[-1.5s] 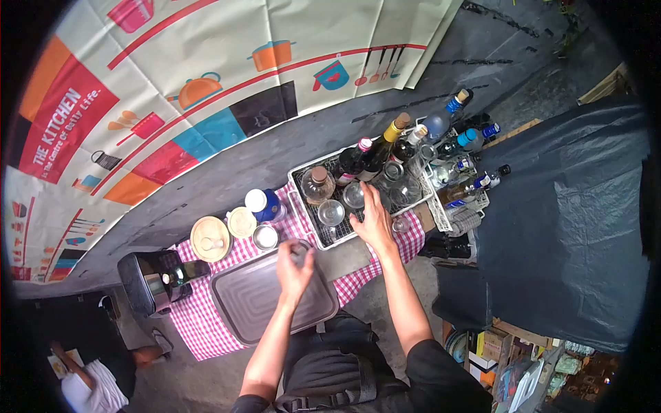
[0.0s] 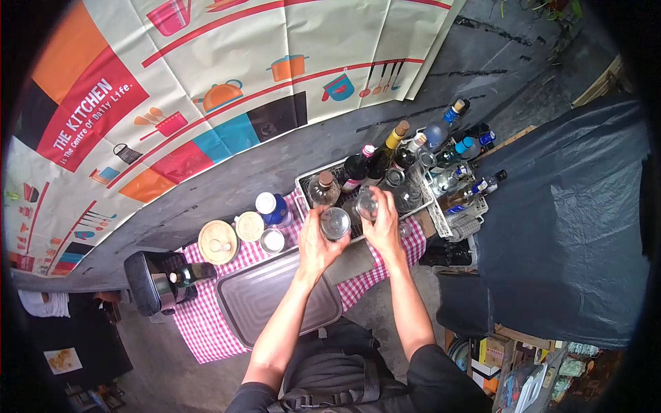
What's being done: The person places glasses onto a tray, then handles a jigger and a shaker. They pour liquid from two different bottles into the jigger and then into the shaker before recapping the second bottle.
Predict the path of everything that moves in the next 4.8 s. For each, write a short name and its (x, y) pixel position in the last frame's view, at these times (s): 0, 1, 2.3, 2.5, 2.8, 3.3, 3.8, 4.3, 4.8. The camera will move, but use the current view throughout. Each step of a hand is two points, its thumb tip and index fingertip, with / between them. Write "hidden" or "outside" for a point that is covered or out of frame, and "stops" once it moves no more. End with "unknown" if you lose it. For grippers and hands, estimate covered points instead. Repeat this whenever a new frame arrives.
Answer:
clear glass mug: (334, 223) (265, 332) (248, 304) (244, 303) (243, 303) (237, 302) (232, 295) stops
clear glass mug: (368, 203) (285, 323) (284, 290) (278, 289) (277, 293) (269, 293) (253, 284) stops
left hand: (343, 232)/(324, 208) (251, 313)/(261, 319) (238, 304)/(244, 294) (236, 303)/(240, 292) (237, 307)/(245, 297) (234, 315)/(240, 315) (241, 305)/(245, 297) (240, 317)/(241, 315) (376, 249)/(357, 239)
right hand: (364, 211)/(373, 187) (268, 303)/(274, 303) (277, 275)/(266, 287) (273, 276)/(264, 287) (273, 276)/(267, 286) (270, 279)/(263, 287) (252, 269)/(251, 279) (279, 277)/(284, 280) (417, 193)/(440, 178)

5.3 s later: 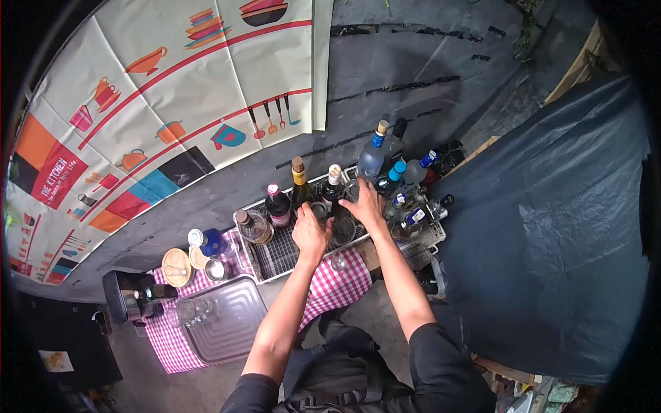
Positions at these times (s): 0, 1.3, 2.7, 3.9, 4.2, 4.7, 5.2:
tall flared glass: (319, 214) (311, 218) (306, 221) (301, 221) stops
left hand: (330, 221)/(306, 203) (318, 224)/(303, 205) (312, 231)/(308, 205) (307, 230)/(300, 205) stops

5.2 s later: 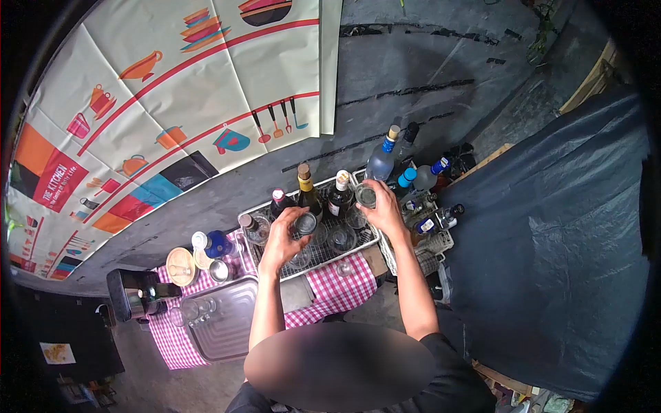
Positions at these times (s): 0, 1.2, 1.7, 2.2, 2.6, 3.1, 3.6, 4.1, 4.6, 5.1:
tall flared glass: (303, 227) (210, 331) (234, 360) (219, 315) (213, 306) stops
tall flared glass: (365, 198) (306, 306) (272, 344) (262, 297) (250, 291) (244, 292) (237, 295) stops
short glass tumbler: hidden (296, 254) (296, 254) (296, 254) (296, 254) (296, 254) (296, 254) (299, 252) (293, 269) (253, 337)
short glass tumbler: (342, 239) (342, 239) (342, 239) (342, 239) (342, 239) (342, 239) (342, 239) (342, 235) (340, 240) (296, 321)
left hand: (309, 239)/(308, 209) (208, 311)/(221, 286) (237, 342)/(245, 341) (222, 299)/(229, 294) (221, 296)/(226, 293) (218, 296)/(228, 293) (276, 332)/(278, 338) (313, 260)/(282, 241) (307, 279)/(276, 259) (236, 340)/(261, 331)
right hand: (360, 205)/(366, 182) (358, 271)/(352, 225) (271, 322)/(263, 327) (266, 286)/(257, 287) (252, 284)/(250, 283) (253, 285)/(244, 286) (299, 297)/(307, 289) (329, 249)/(348, 219) (332, 252)/(356, 219) (306, 305)/(291, 321)

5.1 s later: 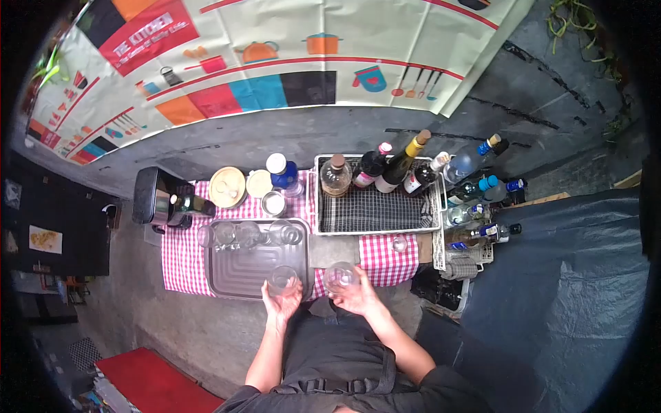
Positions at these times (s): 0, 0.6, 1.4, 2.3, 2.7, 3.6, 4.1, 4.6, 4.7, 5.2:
short glass tumbler: (283, 282) (269, 265) (268, 261) stops
short glass tumbler: (342, 279) (299, 270) (297, 258) stops
left hand: (264, 280)/(293, 278) (252, 259)/(278, 264) (253, 250)/(272, 267) (326, 285)/(329, 292) (331, 267)/(333, 270) (275, 314)/(265, 326) (197, 283)/(192, 284) (259, 193)/(258, 201) (261, 192)/(261, 201) (262, 187)/(271, 197)
right hand: (357, 266)/(332, 277) (317, 261)/(290, 271) (319, 263)/(290, 264) (350, 261)/(350, 264) (352, 265)/(350, 269) (329, 300)/(333, 305) (309, 247)/(317, 244) (291, 201)/(292, 203) (285, 201)/(288, 204) (278, 197)/(278, 201)

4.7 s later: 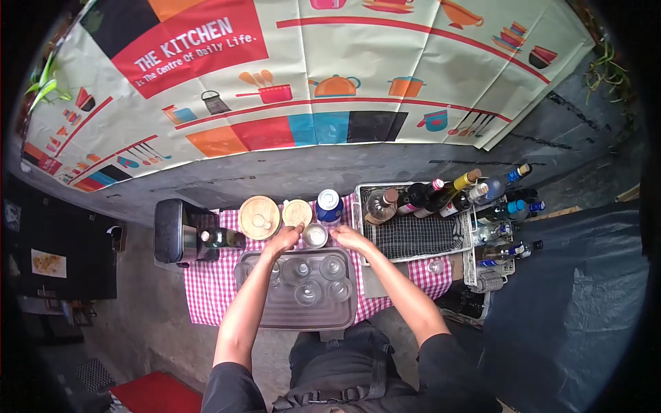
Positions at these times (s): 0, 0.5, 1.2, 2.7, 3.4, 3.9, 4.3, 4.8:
steel shaker cup: (315, 236) (315, 239) (309, 238) (409, 319) (393, 243) stops
steel shaker strainer lid: (315, 234) (316, 236) (313, 232) (451, 319) (430, 240) (408, 240) stops
left hand: (303, 224)/(299, 232) (302, 219)/(309, 227) (296, 250)/(305, 223) (416, 329)/(406, 306) (402, 255)/(383, 231) (393, 255)/(377, 230) (398, 264)/(387, 249) (373, 316)/(372, 321)
right hand: (327, 232)/(327, 233) (319, 228)/(317, 231) (318, 242)/(314, 227) (439, 334)/(454, 302) (418, 253)/(434, 227) (402, 255)/(411, 226) (401, 255)/(411, 224) (414, 285)/(421, 267)

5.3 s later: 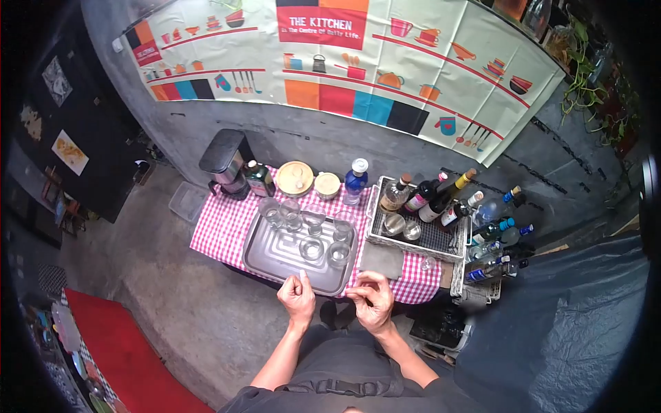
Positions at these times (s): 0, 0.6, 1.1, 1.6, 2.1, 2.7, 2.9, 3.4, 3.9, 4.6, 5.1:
left hand: (302, 271)/(296, 293) (313, 299)/(305, 289) (279, 301)/(276, 305) (212, 232)/(207, 254) (241, 244)/(236, 246) (231, 234)/(224, 246) (234, 238)/(228, 242) (251, 248)/(244, 256) (324, 285)/(315, 288) (383, 270)/(377, 271) (405, 202)/(389, 180)
right hand: (349, 290)/(354, 290) (358, 336)/(367, 350) (310, 327)/(327, 348) (232, 267)/(244, 280) (235, 258)/(244, 283) (227, 253)/(231, 276) (218, 260)/(224, 264) (264, 271)/(270, 293) (380, 270)/(409, 257) (405, 287)/(404, 292) (432, 276)/(435, 274)

